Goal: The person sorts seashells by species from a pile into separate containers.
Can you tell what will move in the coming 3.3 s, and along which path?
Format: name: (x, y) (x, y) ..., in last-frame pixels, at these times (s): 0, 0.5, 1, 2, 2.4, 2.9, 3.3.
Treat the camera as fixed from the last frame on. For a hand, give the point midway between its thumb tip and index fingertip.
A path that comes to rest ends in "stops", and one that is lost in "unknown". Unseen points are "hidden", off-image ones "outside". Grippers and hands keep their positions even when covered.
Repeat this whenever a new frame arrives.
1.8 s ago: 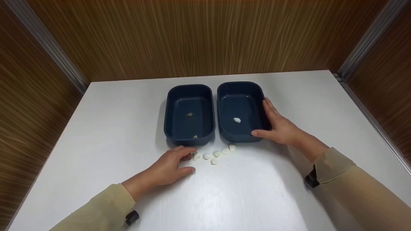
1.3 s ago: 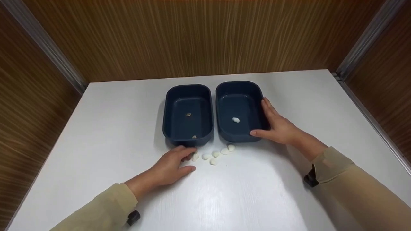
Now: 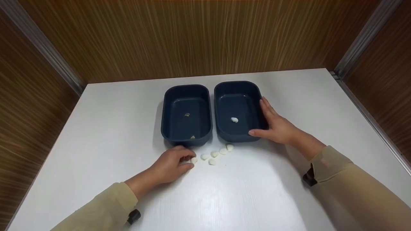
small white seashell: (194, 160) (194, 161) (195, 164) (194, 166) (207, 148) (228, 114) (236, 112)
left hand: (198, 160) (198, 160) (198, 163) (199, 165) (212, 148) (233, 115) (241, 112)

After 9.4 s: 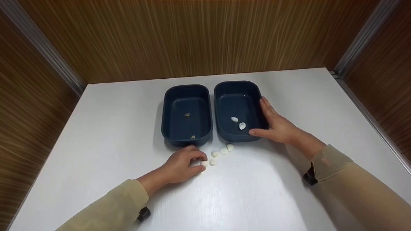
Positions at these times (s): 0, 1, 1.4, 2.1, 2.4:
small white seashell: (205, 164) (202, 165) (210, 162) (225, 119) (231, 108)
left hand: (208, 163) (206, 165) (214, 161) (229, 119) (235, 107)

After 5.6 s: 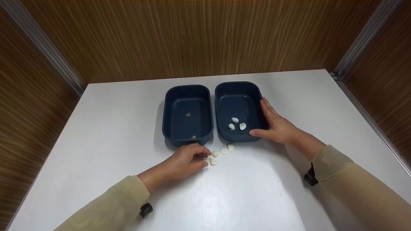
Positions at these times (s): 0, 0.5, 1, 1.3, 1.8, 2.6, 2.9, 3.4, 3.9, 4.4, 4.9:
small white seashell: (213, 162) (213, 162) (213, 162) (214, 162) (213, 162) (214, 163) (214, 165) (213, 167) (213, 162) (224, 134) (232, 105)
left hand: (212, 158) (214, 160) (215, 161) (216, 161) (216, 161) (216, 162) (215, 164) (213, 165) (214, 160) (225, 134) (234, 105)

